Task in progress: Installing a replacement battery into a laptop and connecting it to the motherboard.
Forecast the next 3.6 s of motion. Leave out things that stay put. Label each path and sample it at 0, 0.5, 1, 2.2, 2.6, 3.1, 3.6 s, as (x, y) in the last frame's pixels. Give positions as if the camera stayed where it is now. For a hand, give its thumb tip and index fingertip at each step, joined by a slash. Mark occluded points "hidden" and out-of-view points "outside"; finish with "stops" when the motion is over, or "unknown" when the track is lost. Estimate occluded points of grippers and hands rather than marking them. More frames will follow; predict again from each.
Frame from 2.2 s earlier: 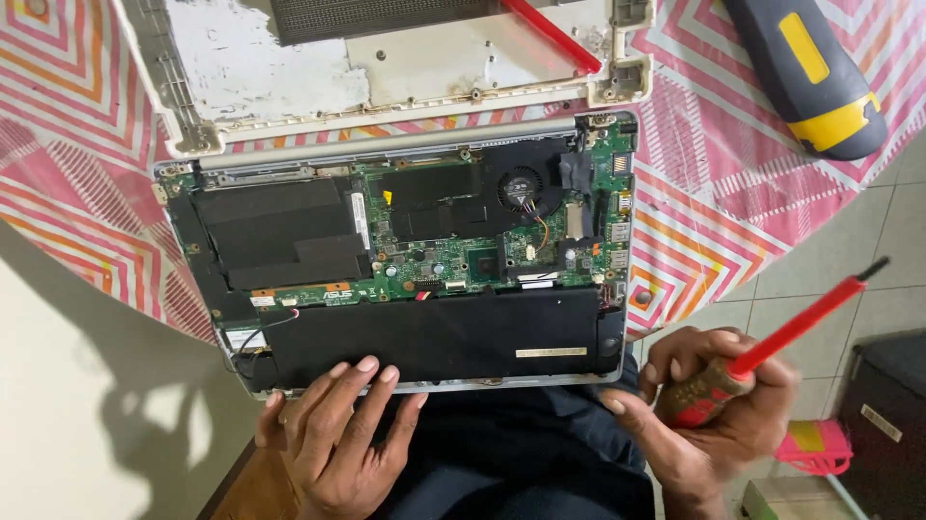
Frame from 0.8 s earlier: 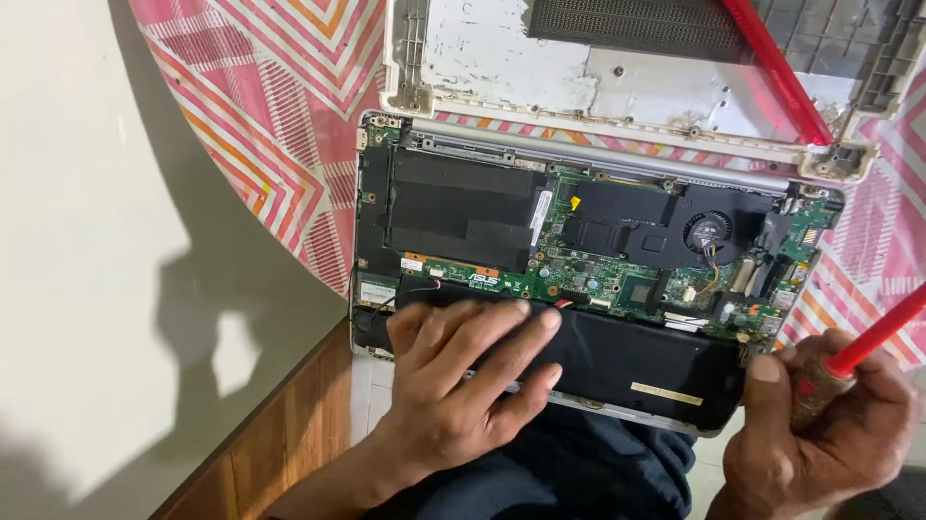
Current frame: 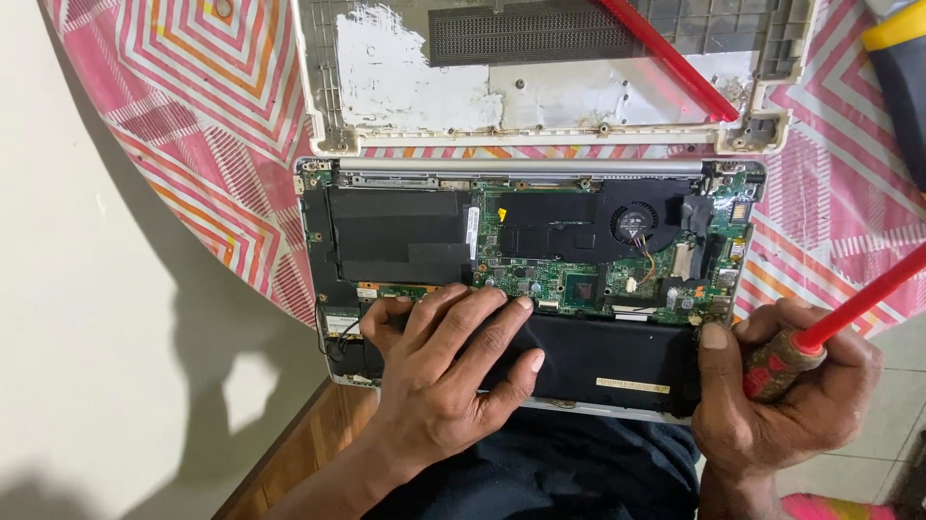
red screwdriver: (810, 341) (811, 341) (811, 344) (802, 349) (801, 346) (798, 355) (794, 353)
flat black laptop battery: (532, 358) (537, 359) (547, 360) (553, 352) (552, 349) (552, 338) (551, 340)
left hand: (536, 351)/(527, 308) (537, 345)/(530, 311) (532, 320)/(532, 316) (534, 299)/(514, 312) (533, 289)/(528, 299) (537, 280)/(514, 287) (537, 282)/(517, 293)

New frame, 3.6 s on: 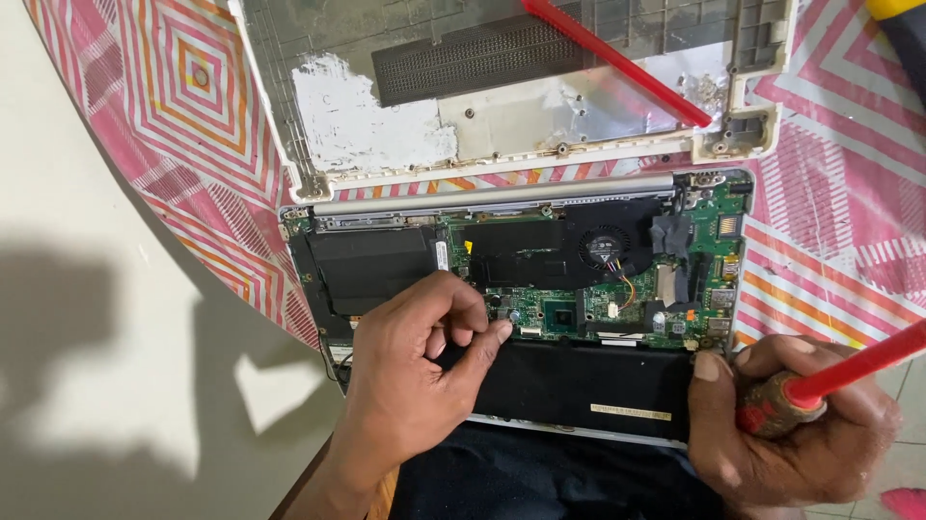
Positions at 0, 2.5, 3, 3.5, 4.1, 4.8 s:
red screwdriver: (810, 387) hidden hidden hidden (860, 254) (805, 268)
left hand: (502, 323)/(474, 340) (476, 369)/(488, 327) (475, 368)/(488, 324) (490, 384)/(487, 329) (420, 421)/(412, 382) (501, 338)/(476, 382)

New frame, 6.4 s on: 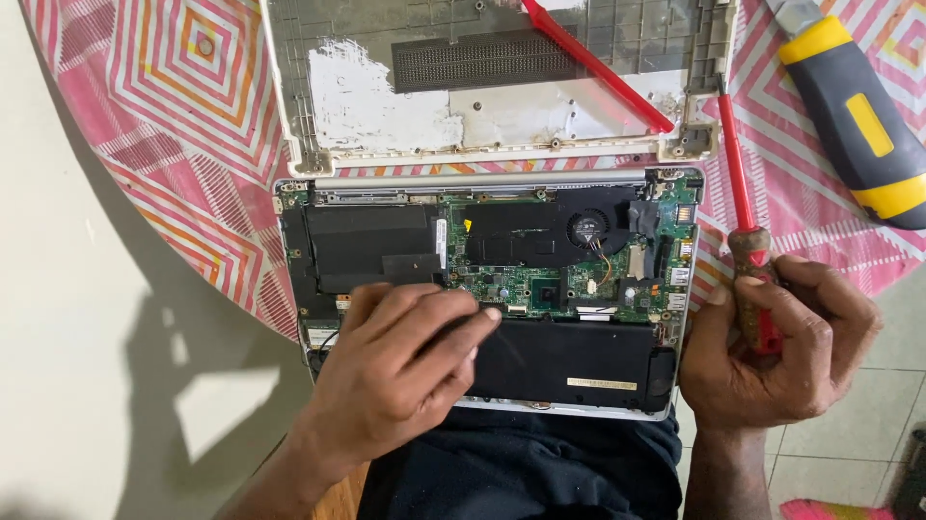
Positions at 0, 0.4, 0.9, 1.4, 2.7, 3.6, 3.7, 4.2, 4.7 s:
red screwdriver: (748, 238) (761, 238) (757, 236) (757, 301) (757, 301) hidden hidden hidden hidden
flat black laptop battery: (499, 360) (499, 360) (499, 360) (497, 358) (515, 351) (523, 355) (524, 356) (510, 356) (518, 354)
left hand: (472, 339)/(485, 316) (392, 388)/(336, 311) (387, 395)/(317, 306) (349, 390)/(273, 295) (260, 332)/(266, 318) (288, 343)/(279, 329) (284, 339)/(280, 320) (282, 332)/(269, 308) (336, 390)/(268, 336)
right hand: (730, 278)/(747, 284) (714, 288)/(726, 279) (655, 347)/(678, 334) (549, 406)/(553, 358) (566, 407)/(568, 355) (574, 405)/(576, 358) (576, 406)/(574, 356) (556, 405)/(560, 359) (573, 427)/(555, 351)

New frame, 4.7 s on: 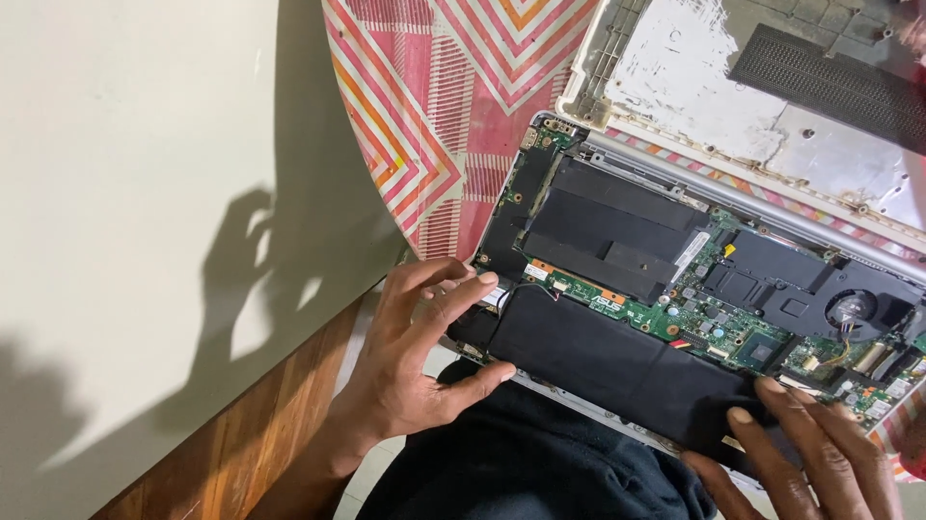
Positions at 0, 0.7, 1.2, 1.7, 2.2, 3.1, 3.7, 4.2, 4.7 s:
flat black laptop battery: (654, 384) (653, 386) (661, 387) (665, 388) (668, 394) (687, 403) (632, 395) (622, 409) (624, 393)
left hand: (515, 361)/(492, 281) (495, 370)/(462, 349) (490, 367)/(463, 354) (492, 366)/(463, 376) (491, 371)/(462, 379) (493, 376)/(465, 384) (486, 375)/(458, 382) (481, 374)/(474, 325) (495, 334)/(497, 292)
right hand: (697, 479)/(726, 403) (688, 466)/(722, 394) (696, 470)/(737, 422) (705, 472)/(738, 418) (708, 487)/(739, 419) (607, 383)/(592, 338) (534, 292)/(520, 283) (562, 337)/(510, 289) (529, 398)/(541, 293)

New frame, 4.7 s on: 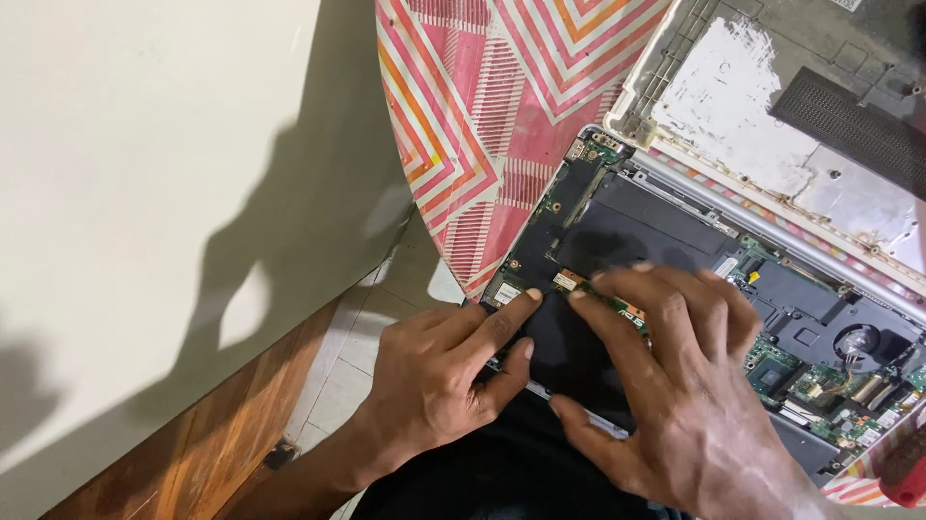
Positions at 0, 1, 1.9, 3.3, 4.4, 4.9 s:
flat black laptop battery: (673, 402) (677, 402) (676, 401) (685, 407) (696, 414) (695, 412)
left hand: (529, 334)/(537, 293) (515, 319)/(530, 316) (525, 323)/(491, 342) (526, 328)/(544, 321) (571, 403)/(555, 325) (566, 390)/(552, 322)
right hand: (556, 401)/(579, 298) (558, 414)/(609, 326) (564, 406)/(612, 323) (570, 409)/(605, 333) (571, 416)/(605, 332) (576, 406)/(607, 335)

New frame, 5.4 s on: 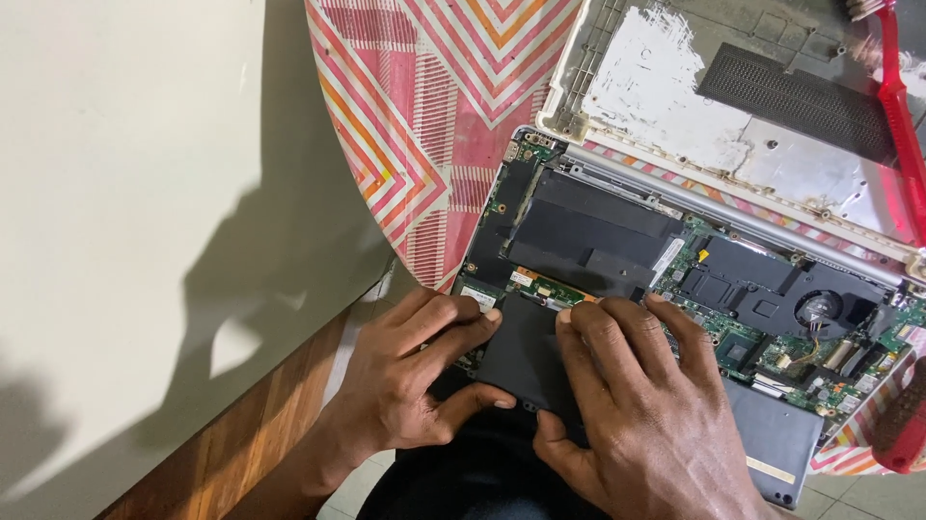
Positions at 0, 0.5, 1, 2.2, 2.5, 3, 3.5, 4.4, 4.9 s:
left hand: (517, 395)/(498, 321) (518, 376)/(501, 313) (512, 367)/(504, 309) (505, 364)/(499, 306) (508, 365)/(496, 310) (493, 368)/(499, 313) (490, 375)/(489, 319) (482, 336)/(497, 316) (488, 342)/(487, 340)
right hand: (546, 408)/(561, 323) (537, 400)/(563, 325) (541, 404)/(567, 319) (537, 400)/(569, 324) (535, 403)/(567, 330) (534, 409)/(565, 341) (533, 411)/(568, 346) (548, 425)/(569, 366) (551, 428)/(570, 376)

